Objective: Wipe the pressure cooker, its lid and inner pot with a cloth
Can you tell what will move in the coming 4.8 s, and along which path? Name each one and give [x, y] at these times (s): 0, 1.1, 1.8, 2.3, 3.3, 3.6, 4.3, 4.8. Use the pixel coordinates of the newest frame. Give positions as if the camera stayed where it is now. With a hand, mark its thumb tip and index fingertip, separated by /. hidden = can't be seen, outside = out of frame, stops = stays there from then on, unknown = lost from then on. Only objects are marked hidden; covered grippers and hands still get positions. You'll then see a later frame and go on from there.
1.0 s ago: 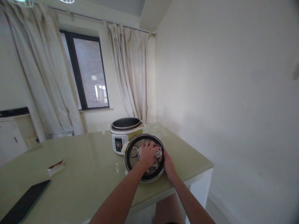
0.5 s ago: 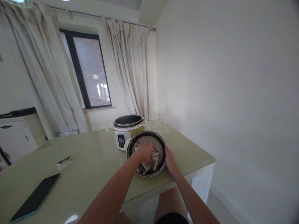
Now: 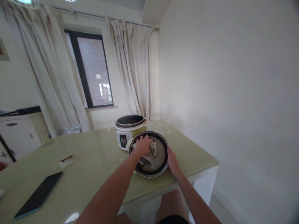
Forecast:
gray and white patterned cloth: [147, 152] [150, 160] [148, 161] [155, 155] [150, 161] [155, 156] [146, 152] [154, 162]
left hand: [149, 150]/[152, 144] [154, 162]/[157, 156] [149, 164]/[153, 156] [158, 152]/[160, 147] [153, 164]/[156, 157] [160, 152]/[160, 150] [149, 148]/[150, 141] [157, 166]/[159, 156]

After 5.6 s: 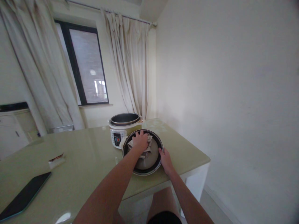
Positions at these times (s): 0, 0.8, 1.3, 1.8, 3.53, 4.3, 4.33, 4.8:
gray and white patterned cloth: [143, 147] [138, 166] [148, 157] [131, 152] [145, 159] [146, 162] [145, 161] [142, 141]
left hand: [146, 141]/[147, 137] [138, 171]/[143, 162] [153, 156]/[154, 151] [132, 152]/[138, 144] [153, 153]/[148, 149] [132, 156]/[122, 145] [130, 156]/[121, 145] [127, 155]/[120, 146]

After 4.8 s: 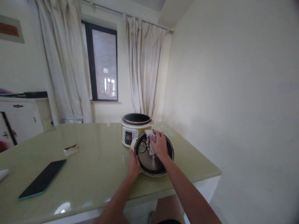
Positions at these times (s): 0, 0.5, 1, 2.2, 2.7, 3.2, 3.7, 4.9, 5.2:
gray and white patterned cloth: [152, 142] [152, 175] [147, 167] [165, 150] [150, 174] [162, 173] [160, 175] [173, 161] [170, 169]
left hand: [136, 155]/[130, 145] [130, 150]/[130, 144] [129, 150]/[130, 146] [135, 150]/[130, 145] stops
right hand: [151, 138]/[153, 131] [147, 177]/[143, 165] [139, 167]/[136, 156] [164, 151]/[159, 141] [142, 167]/[140, 157] [157, 177]/[149, 170] [155, 180]/[147, 169] [165, 148]/[166, 143] [174, 180]/[157, 152]

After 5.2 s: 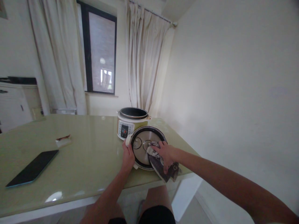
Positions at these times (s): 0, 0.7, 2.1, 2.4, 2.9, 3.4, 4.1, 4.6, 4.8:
gray and white patterned cloth: [164, 162] [151, 143] [159, 143] [156, 163] [137, 146] [155, 153] [149, 132] [163, 163] [149, 169]
right hand: [166, 172]/[152, 146] [155, 147]/[147, 137] [157, 141]/[156, 136] [152, 165]/[149, 158] [133, 143]/[133, 136] [157, 153]/[153, 151] [150, 134]/[148, 132] [157, 159]/[157, 155] [142, 163]/[140, 159]

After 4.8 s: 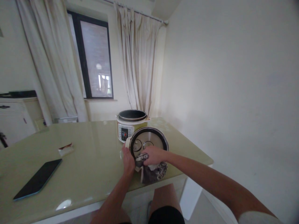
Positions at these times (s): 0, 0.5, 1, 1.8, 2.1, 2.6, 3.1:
gray and white patterned cloth: [152, 169] [141, 147] [158, 150] [151, 149] [145, 145] [149, 152] [145, 146]
left hand: [125, 147]/[126, 142] [125, 147]/[126, 142] [129, 146]/[127, 141] [132, 148]/[125, 141] [157, 162]/[158, 144] [154, 163]/[156, 156] [151, 147]/[151, 141]
right hand: [144, 164]/[142, 160] [135, 144]/[134, 138] [155, 147]/[153, 142] [153, 144]/[158, 134] [150, 148]/[145, 141] [162, 144]/[161, 144] [164, 145]/[161, 146]

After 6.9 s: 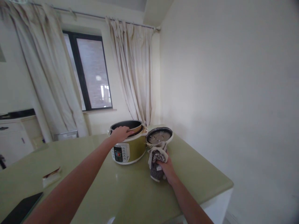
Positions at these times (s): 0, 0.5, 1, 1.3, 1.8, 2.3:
gray and white patterned cloth: [158, 161] [164, 158] [195, 159] [193, 159] [187, 160] [187, 161]
copper-colored inner pot with black interior: [127, 128] [126, 117] [159, 164] [156, 171] [150, 172] [150, 169]
left hand: [133, 131]/[128, 134] [132, 122]/[124, 122] [158, 188]/[151, 181] [156, 193]/[149, 186] [150, 191]/[144, 186] [148, 185]/[142, 180]
right hand: [156, 159]/[159, 149] [162, 155]/[165, 151] [187, 157]/[192, 153] [187, 157]/[191, 153] [183, 157]/[190, 154] [183, 159]/[190, 156]

